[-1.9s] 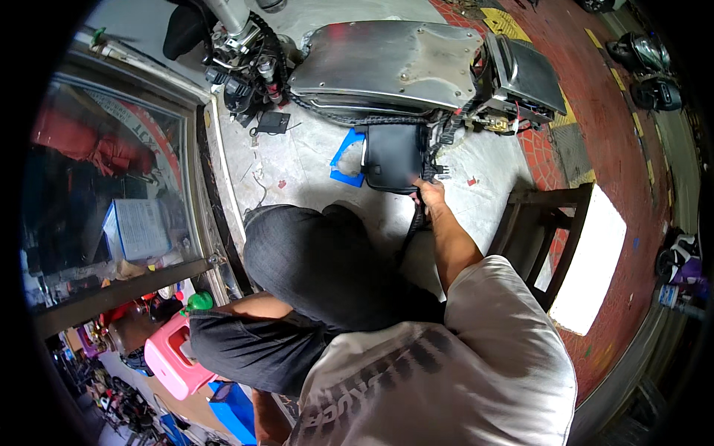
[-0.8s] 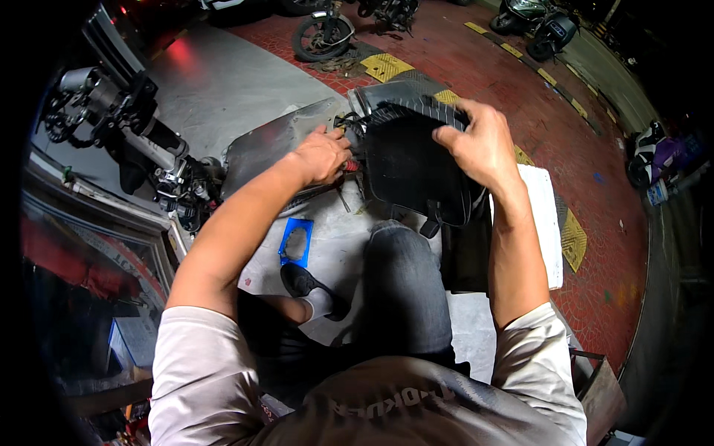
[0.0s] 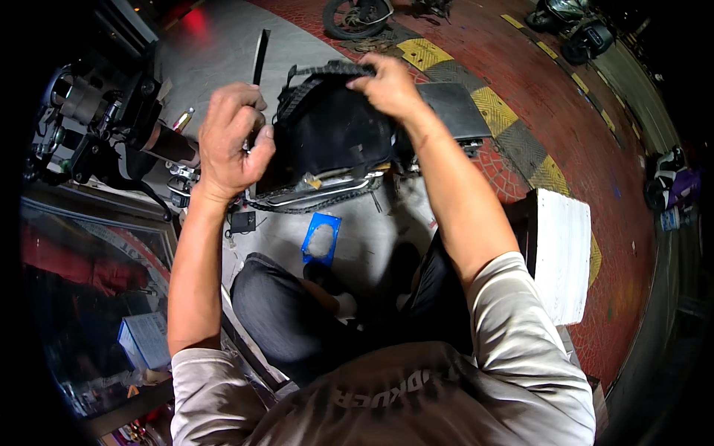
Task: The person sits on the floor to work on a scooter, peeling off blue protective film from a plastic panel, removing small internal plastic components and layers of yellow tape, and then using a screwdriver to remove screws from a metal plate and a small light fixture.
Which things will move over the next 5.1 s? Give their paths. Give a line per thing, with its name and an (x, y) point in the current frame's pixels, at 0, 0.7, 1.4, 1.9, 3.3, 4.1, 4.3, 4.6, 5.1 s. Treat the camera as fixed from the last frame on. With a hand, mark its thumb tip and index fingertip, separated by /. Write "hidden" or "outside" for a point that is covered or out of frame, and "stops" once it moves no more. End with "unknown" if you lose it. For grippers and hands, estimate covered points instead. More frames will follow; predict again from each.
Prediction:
black fabric bag with strap: (332, 125) (359, 123) (401, 147) hidden (414, 111) hidden hidden hidden hidden
silver metal scooter deck plate: (258, 84) (290, 111) (311, 137) (313, 139) (298, 130) (311, 147) (302, 150) (301, 151) (289, 161)
left hand: (266, 128)/(258, 124) (356, 147)/(352, 135) (378, 157)/(376, 132) (359, 157)/(350, 148) (360, 150)/(362, 132) (391, 171)/(393, 154) (397, 164)/(398, 149) (404, 163)/(400, 145) (344, 196)/(358, 172)
right hand: (350, 83)/(357, 71) (368, 92)/(369, 93) (415, 158)/(412, 165) (395, 163)/(406, 171) (448, 78)/(438, 83) (472, 93)/(458, 90) (475, 113)/(469, 118) (515, 126)/(509, 127) (514, 113)/(508, 115)

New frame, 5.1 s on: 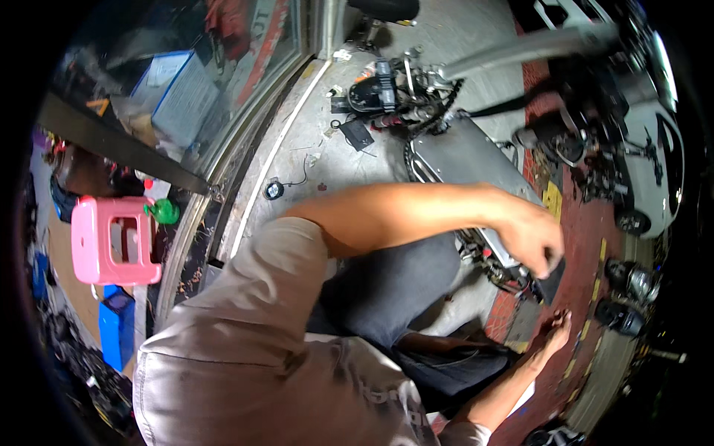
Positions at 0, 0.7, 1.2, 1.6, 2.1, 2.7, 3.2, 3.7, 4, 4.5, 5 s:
silver metal scooter deck plate: (474, 169) (474, 169) (474, 169) (474, 169) (474, 169) (474, 169) (486, 184) (538, 136) (530, 131) (532, 162) (487, 180)
small black plastic panel: (357, 134) (358, 132) (356, 136) (367, 152) (376, 204) (557, 229) (562, 282) (563, 258) (516, 189) hidden hidden
left hand: (539, 278)/(542, 271) (363, 132)/(339, 138) (361, 142)/(340, 137) (364, 163)/(354, 146) (371, 215)/(370, 207) (546, 226)/(536, 211) (497, 263)/(508, 263) (567, 192)/(572, 189) (564, 177)/(571, 171) (552, 233)/(556, 230) (505, 260)/(510, 253)
right hand: (571, 313)/(566, 310) (556, 319)/(551, 320) (552, 299)/(546, 304) (546, 290)/(541, 293) (535, 275)/(529, 281) (545, 232)/(545, 228) (569, 283)/(566, 283) (570, 256)/(575, 271) (520, 186)/(532, 195) (561, 239)/(560, 235) (574, 310)/(569, 304)

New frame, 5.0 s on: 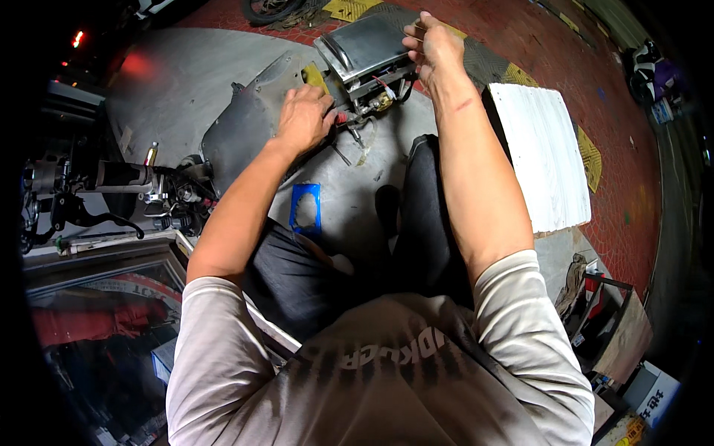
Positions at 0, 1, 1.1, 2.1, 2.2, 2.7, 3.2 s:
long thin black strip: hidden hidden hidden (381, 153) (397, 136) (565, 20) (521, 92)
left hand: (332, 113)/(328, 103) (250, 221)/(246, 212) (249, 225)/(245, 215) (239, 223)/(236, 218) (237, 218)/(235, 215) (159, 160)/(150, 156) (131, 142)/(137, 149)
right hand: (423, 14)/(415, 22) (348, 163)/(354, 157) (349, 163)/(354, 158) (397, 132)/(400, 139) (455, 83)/(452, 97) (537, 30)/(530, 21) (524, 91)/(526, 83)

